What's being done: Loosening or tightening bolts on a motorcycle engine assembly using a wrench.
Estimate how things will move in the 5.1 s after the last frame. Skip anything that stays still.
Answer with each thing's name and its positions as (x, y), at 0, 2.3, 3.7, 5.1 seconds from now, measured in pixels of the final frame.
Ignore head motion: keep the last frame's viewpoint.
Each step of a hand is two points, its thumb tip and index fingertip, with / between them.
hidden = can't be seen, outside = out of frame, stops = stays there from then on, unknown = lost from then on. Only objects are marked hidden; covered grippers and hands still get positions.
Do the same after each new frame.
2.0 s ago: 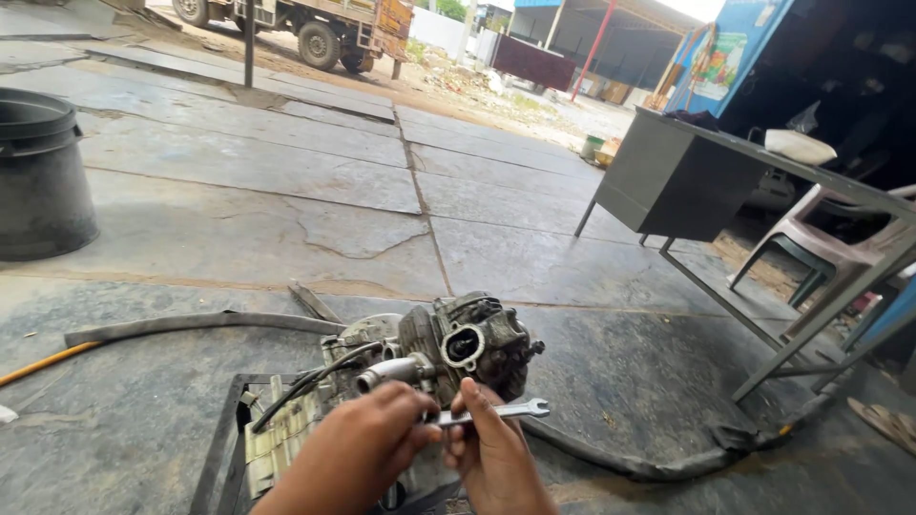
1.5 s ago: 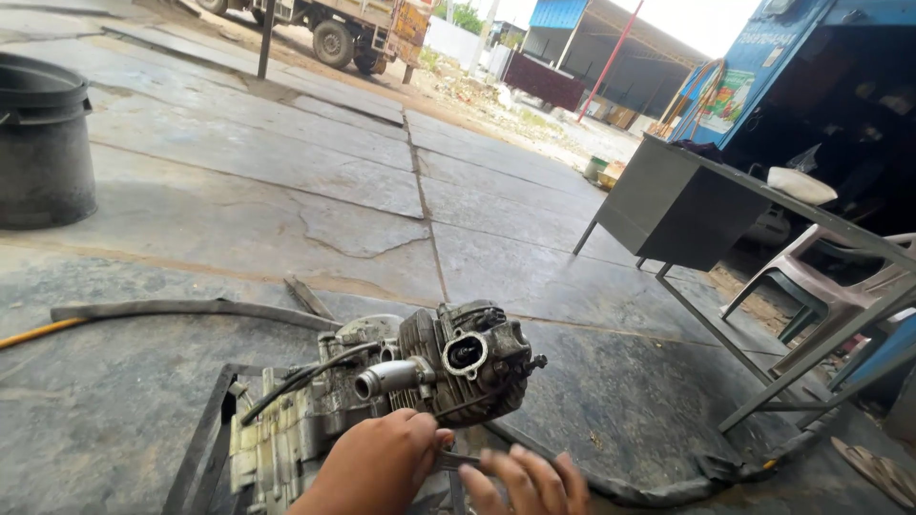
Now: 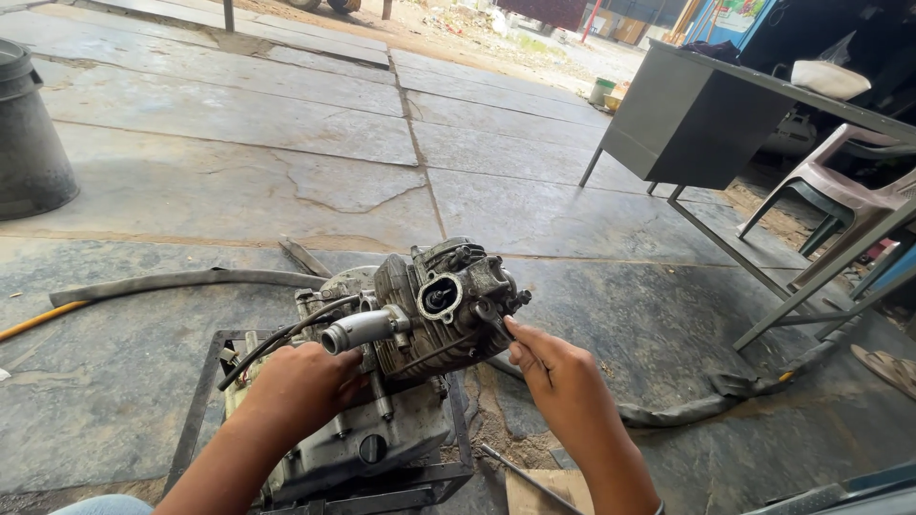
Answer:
silver open-ended wrench: (524, 348) (495, 333) (495, 305) (480, 328)
left hand: (360, 382)/(355, 358) (395, 358)/(389, 347) (472, 296)/(424, 239) (503, 286)/(423, 257)
right hand: (511, 349)/(510, 321) (499, 317)/(487, 337) (496, 306)/(509, 319) (483, 324)/(478, 331)

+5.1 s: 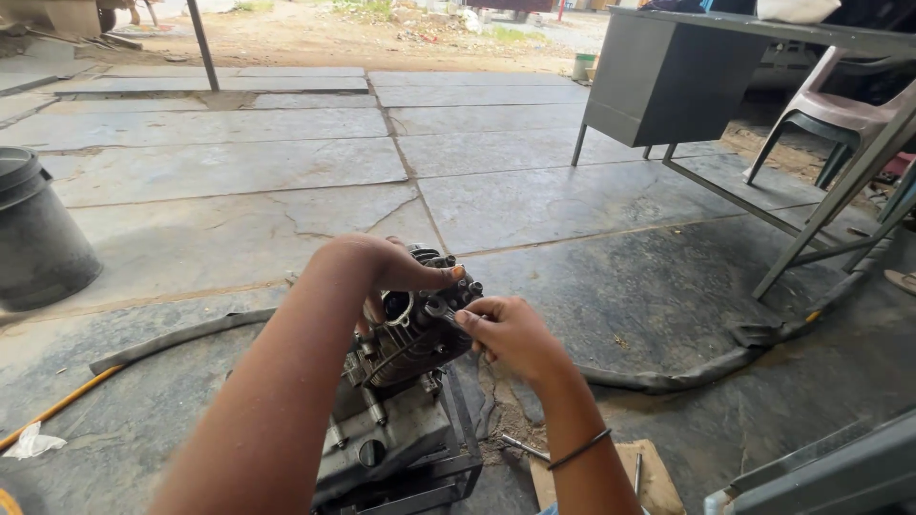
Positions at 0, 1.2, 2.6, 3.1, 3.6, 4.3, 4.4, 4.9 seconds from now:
silver open-ended wrench: (461, 322) (443, 382) (499, 320) (419, 339) (449, 333) (492, 323) (490, 320) (471, 352)
left hand: (467, 278)/(398, 267) (466, 275)/(400, 267) (464, 312)/(401, 240) (440, 318)/(405, 294) (468, 310)/(419, 286) (449, 301)/(396, 244) (448, 303)/(395, 244) (444, 318)/(403, 261)
right hand: (461, 318)/(461, 325) (471, 348)/(449, 342) (541, 317)/(542, 315) (350, 411)/(333, 413) unknown

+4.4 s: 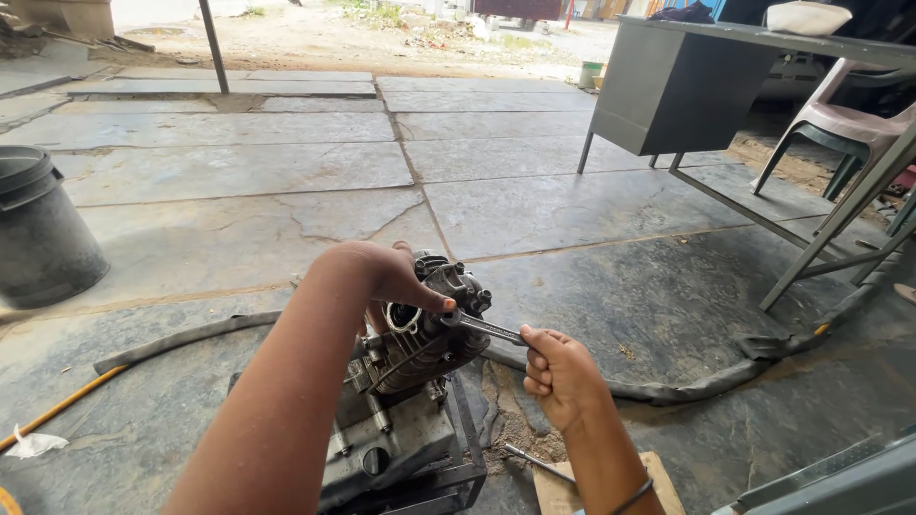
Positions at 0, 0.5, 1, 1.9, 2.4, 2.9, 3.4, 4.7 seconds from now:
silver open-ended wrench: (494, 330) (473, 363) (454, 370) (418, 384) (527, 355) (477, 358) (402, 350) (439, 382)
left hand: (452, 313)/(400, 251) (447, 328)/(407, 269) (441, 322)/(407, 293) (451, 322)/(418, 297) (446, 314)/(407, 273) (453, 315)/(402, 272) (433, 334)/(394, 296) (471, 294)/(419, 281)
right hand: (528, 329)/(540, 344) (492, 386)/(476, 403) (360, 348)/(345, 345) (406, 417)/(387, 426) (542, 368)/(533, 371) (495, 354)/(486, 373) (390, 351)/(376, 368) (439, 362)/(427, 378)

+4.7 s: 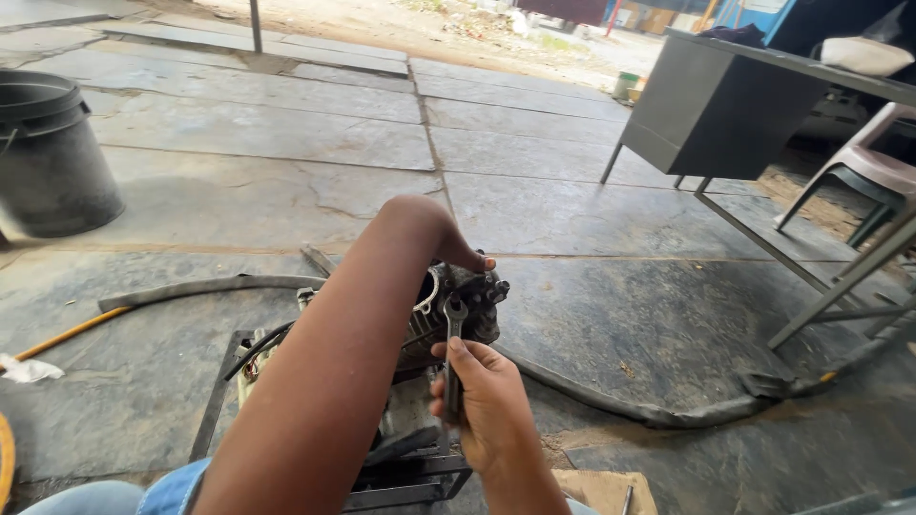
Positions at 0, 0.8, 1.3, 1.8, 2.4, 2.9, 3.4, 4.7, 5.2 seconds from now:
silver open-ended wrench: (454, 358) (434, 305) (508, 365) (490, 321) (414, 365) (514, 375) (483, 414) (485, 325) (428, 328)
left hand: (495, 275)/(443, 256) (491, 278)/(435, 256) (492, 277)/(437, 241) (495, 276)/(439, 247) (492, 280)/(437, 255) (492, 263)/(430, 223) (498, 274)/(438, 237) (496, 270)/(432, 228) (498, 275)/(440, 245)
right hand: (456, 338)/(441, 352) (394, 304)/(373, 308) (496, 362)/(509, 351) (477, 325)/(483, 308) (434, 318)/(438, 317) (524, 353)/(523, 342) (481, 421)/(492, 411) (478, 322)/(488, 346) (424, 336)/(420, 344)

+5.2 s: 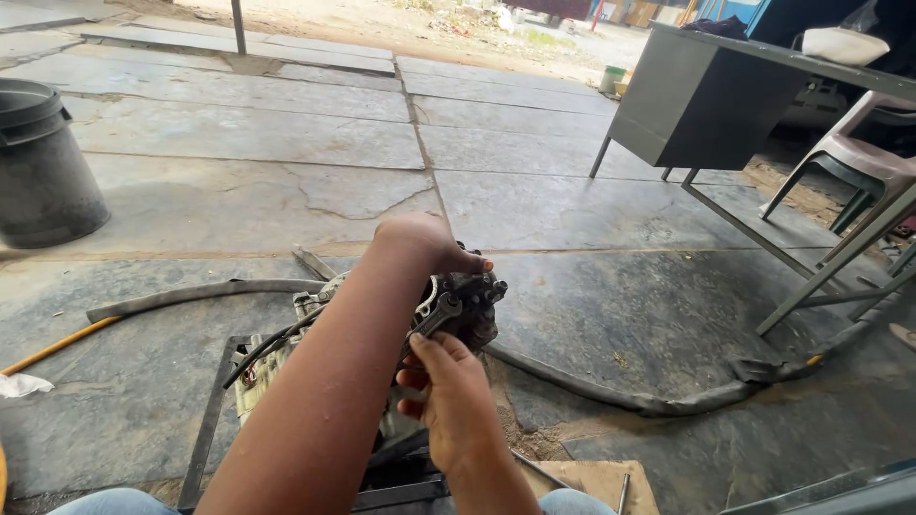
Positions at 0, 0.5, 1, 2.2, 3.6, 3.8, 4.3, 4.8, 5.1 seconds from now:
silver open-ended wrench: (425, 329) (510, 321) (509, 319) (488, 332) (470, 360) (468, 364) (494, 336) (498, 312) (492, 317)
left hand: (493, 274)/(434, 246) (491, 270)/(431, 233) (495, 270)/(435, 235) (495, 270)/(433, 237) (495, 276)/(438, 249) (496, 278)/(438, 256) (495, 265)/(435, 226) (495, 270)/(434, 236) (491, 271)/(436, 245)
right hand: (421, 336)/(417, 345) (506, 322)/(511, 320) (512, 317)/(511, 320) (494, 338)/(482, 345) (472, 342)/(461, 356) (474, 343)/(454, 352) (496, 326)/(488, 355) (494, 309)/(531, 335) (493, 307)/(523, 348)

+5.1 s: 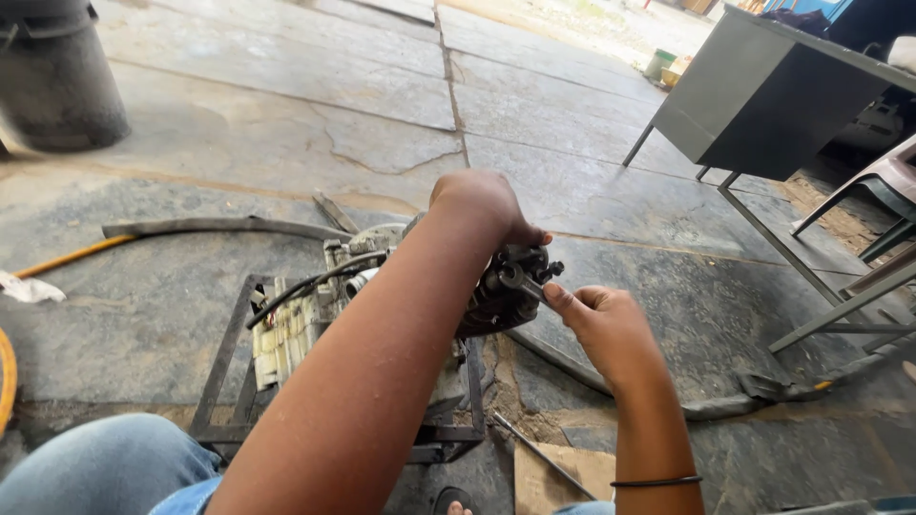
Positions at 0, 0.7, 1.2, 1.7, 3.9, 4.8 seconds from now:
silver open-ended wrench: (542, 295) (541, 311) (529, 308) (535, 313) (517, 332) (519, 315)
left hand: (551, 247)/(491, 211) (556, 248)/(494, 216) (555, 243)/(492, 194) (548, 242)/(486, 198) (434, 265)/(450, 205) (504, 317)/(507, 272)
right hand: (546, 285)/(569, 332) (555, 317)/(556, 359) (541, 317)/(539, 360) (550, 318)/(534, 334) (523, 338)/(505, 360) (527, 303)/(525, 338)

